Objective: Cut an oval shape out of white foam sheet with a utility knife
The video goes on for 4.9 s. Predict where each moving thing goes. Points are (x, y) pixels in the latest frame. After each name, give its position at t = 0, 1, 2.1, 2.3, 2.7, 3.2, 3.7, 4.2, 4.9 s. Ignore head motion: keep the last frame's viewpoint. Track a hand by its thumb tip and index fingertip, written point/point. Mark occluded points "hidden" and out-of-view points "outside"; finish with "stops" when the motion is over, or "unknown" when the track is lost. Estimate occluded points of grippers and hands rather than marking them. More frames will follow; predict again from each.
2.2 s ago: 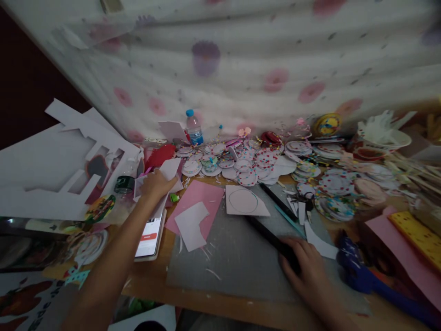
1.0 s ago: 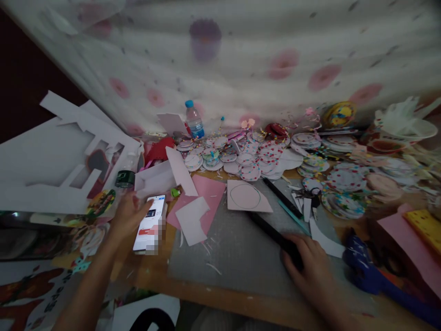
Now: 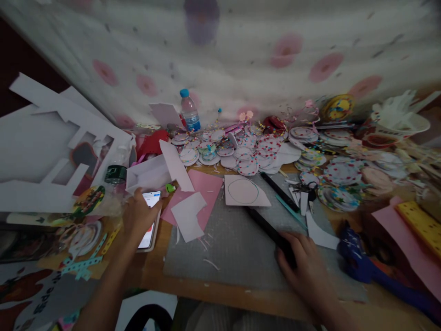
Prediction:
white foam sheet with green oval: (244, 191) (244, 191) (244, 191) (246, 193) (248, 193) (225, 214) (232, 222) (239, 267) (231, 224)
black utility knife: (274, 235) (274, 235) (307, 244) (307, 243) (282, 205) (289, 248) (291, 250) (279, 248) (294, 254)
left hand: (161, 199)/(143, 190) (163, 199)/(136, 188) (234, 197)/(226, 188) (237, 197)/(228, 188) (232, 204)/(223, 194) (213, 211)/(213, 209) (224, 225)/(221, 230) (233, 256)/(231, 252) (222, 229)/(226, 223)
right hand: (278, 248)/(278, 235) (274, 246)/(276, 233) (317, 258)/(306, 256) (318, 257)/(313, 268) (290, 211)/(282, 216) (291, 263)/(280, 248) (285, 261)/(281, 246) (267, 256)/(270, 244) (281, 259)/(281, 247)

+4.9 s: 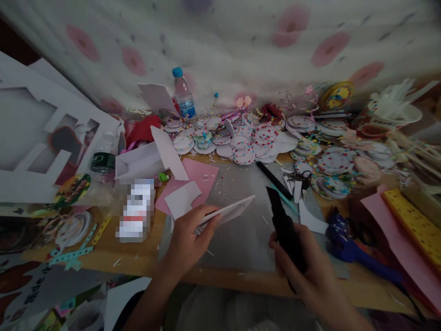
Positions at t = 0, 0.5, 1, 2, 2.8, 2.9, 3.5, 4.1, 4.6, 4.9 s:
white foam sheet with green oval: (226, 212) (229, 212) (234, 211) (237, 214) (245, 214) (244, 216) (241, 218) (203, 209) (178, 227) (201, 220)
black utility knife: (288, 239) (268, 237) (270, 239) (272, 241) (283, 248) (283, 251) (288, 265) (257, 245) (280, 230) (291, 224)
left hand: (217, 217)/(222, 211) (221, 217)/(227, 213) (225, 219)/(233, 213) (231, 223)/(240, 216) (240, 221)/(245, 221) (240, 223)/(244, 222) (236, 224)/(239, 222) (197, 219)/(198, 223) (172, 229)/(178, 232) (194, 224)/(196, 230)
right hand: (275, 244)/(275, 233) (260, 246)/(254, 233) (260, 243)/(262, 241) (267, 247)/(266, 246) (273, 243)/(272, 243) (273, 245)/(274, 248) (266, 255)/(270, 256) (235, 226)/(228, 229) unknown

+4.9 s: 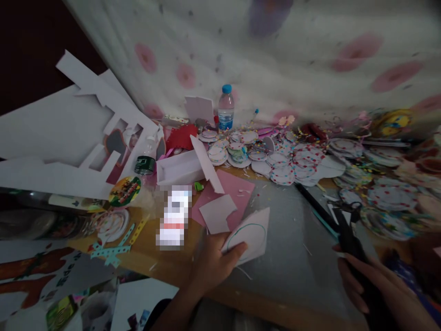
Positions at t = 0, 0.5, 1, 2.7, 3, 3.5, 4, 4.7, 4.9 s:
white foam sheet with green oval: (248, 238) (255, 248) (276, 238) (273, 251) (274, 250) (272, 250) (274, 249) (271, 261) (282, 287)
black utility knife: (358, 263) (343, 282) (330, 281) (303, 298) (302, 298) (302, 294) (303, 289) (375, 307) (353, 302)
left hand: (243, 243)/(243, 249) (250, 247)/(252, 236) (270, 244)/(276, 234) (264, 266)/(276, 267) (265, 269)/(278, 261) (265, 267)/(276, 259) (263, 266)/(275, 262) (268, 238)/(264, 234) (279, 247)/(277, 242)
right hand: (349, 259)/(347, 265) (325, 265)/(315, 260) (318, 272)/(313, 272) (318, 322)/(300, 300) (317, 321)/(299, 300) (325, 322)/(299, 283) (309, 304)/(294, 282) (353, 273)/(340, 272) (329, 270)/(316, 266)

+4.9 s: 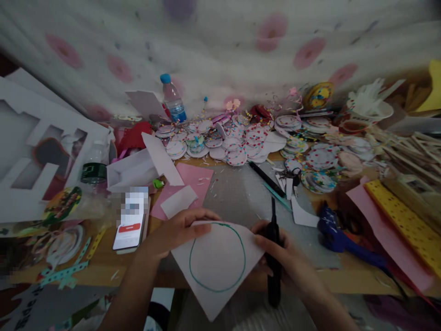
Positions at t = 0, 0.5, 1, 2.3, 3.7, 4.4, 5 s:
white foam sheet with green oval: (217, 260) (231, 215) (222, 223) (225, 217) (227, 222) (187, 280) (217, 268)
black utility knife: (274, 255) (266, 266) (255, 269) (268, 249) (285, 249) (340, 255) (269, 264)
left hand: (212, 225)/(218, 221) (205, 216)/(207, 216) (216, 219)/(211, 236) (224, 224)/(219, 227) (227, 228)/(218, 234) (189, 273)/(180, 269) (211, 261)/(221, 251)
right hand: (254, 234)/(252, 234) (246, 245)/(252, 245) (239, 250)/(240, 251) (247, 228)/(246, 228) (261, 242)/(258, 236) (300, 238)/(292, 239) (245, 244)/(247, 236)

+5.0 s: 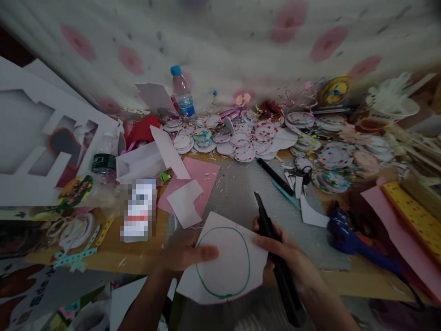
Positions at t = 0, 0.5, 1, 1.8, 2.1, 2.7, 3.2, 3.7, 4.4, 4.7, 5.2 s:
white foam sheet with green oval: (224, 260) (232, 233) (227, 226) (237, 255) (223, 226) (227, 225) (228, 226) (229, 228) (225, 209) (221, 219) (230, 234)
black utility knife: (278, 259) (280, 247) (271, 243) (273, 241) (280, 219) (269, 246) (266, 247) (262, 251) (283, 257) (294, 267) (305, 245)
right hand: (253, 238)/(254, 230) (261, 221)/(264, 219) (255, 226)/(262, 228) (254, 223)/(257, 219) (269, 207)/(269, 212) (251, 241)/(246, 232) (249, 244)/(247, 245) (248, 247)/(250, 249) (249, 224)/(248, 233) (263, 221)/(249, 238) (342, 289)/(288, 252)

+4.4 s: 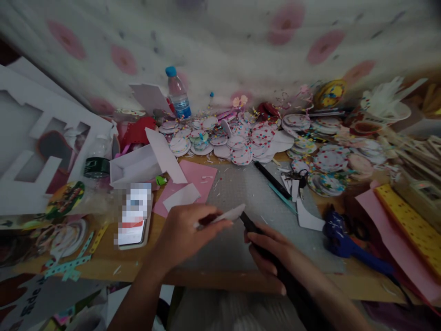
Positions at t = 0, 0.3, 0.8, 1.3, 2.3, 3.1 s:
white foam sheet with green oval: (222, 218) (218, 226) (227, 241) (227, 245) (190, 234) (228, 251)
black utility knife: (280, 267) (291, 276) (302, 258) (286, 236) (351, 246) (311, 220)
left hand: (227, 222)/(223, 220) (215, 212)/(206, 224) (231, 219)/(226, 229) (236, 227)/(232, 230) (195, 214)/(193, 215) (234, 228)/(230, 233)
right hand: (246, 233)/(246, 242) (260, 229)/(246, 246) (340, 306)/(285, 265) (258, 231)/(272, 253) (387, 224)/(394, 266) (281, 218)/(301, 241)

